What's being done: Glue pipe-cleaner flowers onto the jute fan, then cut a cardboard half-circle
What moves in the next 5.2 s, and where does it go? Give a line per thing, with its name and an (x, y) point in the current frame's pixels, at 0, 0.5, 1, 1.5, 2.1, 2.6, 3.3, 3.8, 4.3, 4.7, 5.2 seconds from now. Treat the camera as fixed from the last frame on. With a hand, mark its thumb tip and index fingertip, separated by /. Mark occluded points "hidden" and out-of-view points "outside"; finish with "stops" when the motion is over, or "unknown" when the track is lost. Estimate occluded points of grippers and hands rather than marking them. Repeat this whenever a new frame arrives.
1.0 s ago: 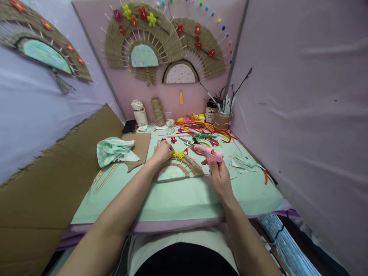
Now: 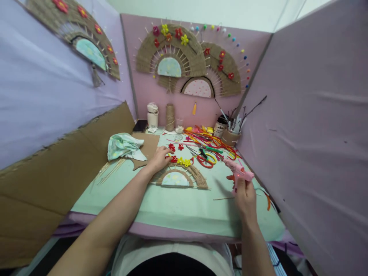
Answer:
pink hot glue gun: (239, 172) (245, 172) (244, 172) (245, 172) (245, 170) (242, 140) (246, 146) (254, 146) (258, 146) (252, 146) (247, 146)
left hand: (171, 158)/(174, 155) (172, 159)/(173, 159) (173, 161)/(175, 161) (169, 154)/(171, 154) (164, 151)/(167, 152) (162, 152)/(167, 150) (165, 150)/(167, 150) (164, 150)/(167, 150) (164, 150)/(166, 149) (160, 149)/(162, 148) (161, 159)/(157, 161)
right hand: (241, 175)/(231, 176) (247, 174)/(239, 176) (245, 174)/(238, 176) (246, 174)/(239, 176) (244, 173)/(241, 172) (241, 145)/(240, 142) (247, 148)/(244, 147) (256, 149)/(249, 147) (257, 151)/(252, 146) (251, 150)/(249, 145) (247, 149)/(243, 146)

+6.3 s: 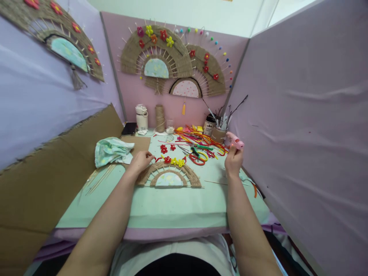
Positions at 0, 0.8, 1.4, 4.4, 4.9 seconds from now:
pink hot glue gun: (235, 142) (216, 170) (218, 172) stops
bunch of colourful pipe cleaners: (197, 138) (197, 138) (197, 138) (170, 137) (177, 135)
right hand: (234, 145)/(232, 143) (217, 172)/(220, 171) (220, 156)/(222, 151) (178, 129)/(177, 130) (185, 127)/(184, 126)

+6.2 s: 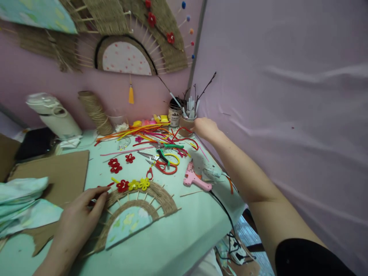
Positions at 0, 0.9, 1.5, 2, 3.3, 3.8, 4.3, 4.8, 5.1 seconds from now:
long pink pipe cleaner: (124, 152) (124, 152) (124, 152) (124, 152) (126, 152) (121, 162) (129, 156) (132, 154) (132, 154)
left hand: (107, 192)/(107, 190) (105, 195)/(108, 192) (108, 195)/(111, 193) (110, 195)/(112, 194) (100, 193)/(104, 188) (100, 200)/(102, 188) (75, 197)/(75, 192) (94, 198)/(93, 196) (101, 200)/(104, 199)
right hand: (191, 129)/(195, 125) (165, 142)/(165, 135) (166, 131)/(164, 130) (176, 133)/(174, 132) (135, 157)/(138, 159) (97, 196)/(101, 199) (172, 181)/(173, 174) (193, 182)/(195, 177) (194, 180)/(196, 176)

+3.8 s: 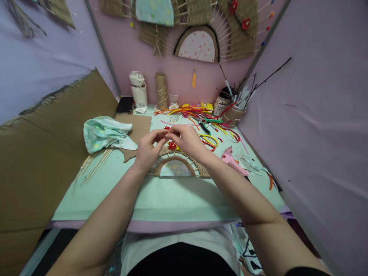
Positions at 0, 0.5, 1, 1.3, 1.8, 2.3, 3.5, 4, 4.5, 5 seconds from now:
pink hot glue gun: (231, 160) (229, 159) (227, 158) (228, 157) (249, 148) (202, 153) (185, 154) stops
left hand: (167, 139)/(169, 132) (154, 132)/(152, 130) (160, 140)/(158, 139) (161, 144)/(162, 145) (161, 148)/(163, 148) (159, 148)/(163, 149) (159, 148)/(161, 147) (162, 145)/(162, 145) stops
right hand: (167, 134)/(167, 139) (216, 148)/(216, 145) (228, 162)/(231, 161) (230, 160)/(232, 159) (247, 158)/(239, 151) (201, 157)/(194, 158) (184, 155)/(181, 162) stops

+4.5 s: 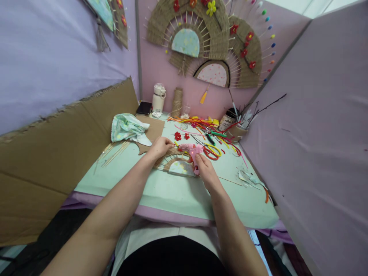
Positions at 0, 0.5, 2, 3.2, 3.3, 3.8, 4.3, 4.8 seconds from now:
pink hot glue gun: (193, 153) (194, 153) (194, 152) (205, 155) stops
right hand: (195, 153)/(189, 159) (195, 153)/(190, 160) (195, 153)/(191, 161) (206, 158)/(202, 164) stops

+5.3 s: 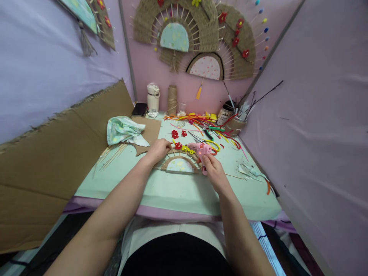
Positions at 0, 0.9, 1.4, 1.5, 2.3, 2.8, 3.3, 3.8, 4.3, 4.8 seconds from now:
pink hot glue gun: (202, 152) (210, 151) (215, 151) (213, 151) (218, 152) (215, 153) (216, 153) (203, 150) (195, 150) (196, 150)
red pipe-cleaner flower: (174, 133) (174, 133) (174, 133) (174, 133) (174, 133) (173, 131) (172, 129) (167, 136) (170, 139) (170, 139)
left hand: (168, 148)/(171, 150) (169, 144)/(173, 145) (185, 145)/(187, 145) (184, 144)/(186, 145) (171, 132)/(172, 132) (172, 133)/(174, 131) (172, 127)/(171, 128) (172, 137)/(169, 135) (175, 140)/(172, 138) (174, 140)/(172, 138)
right hand: (202, 154)/(199, 162) (211, 153)/(204, 160) (217, 154)/(208, 158) (215, 154)/(207, 158) (219, 152)/(211, 157) (216, 155)/(210, 161) (218, 155)/(209, 159) (205, 154)/(195, 156) (198, 156)/(190, 160) (198, 156)/(191, 162)

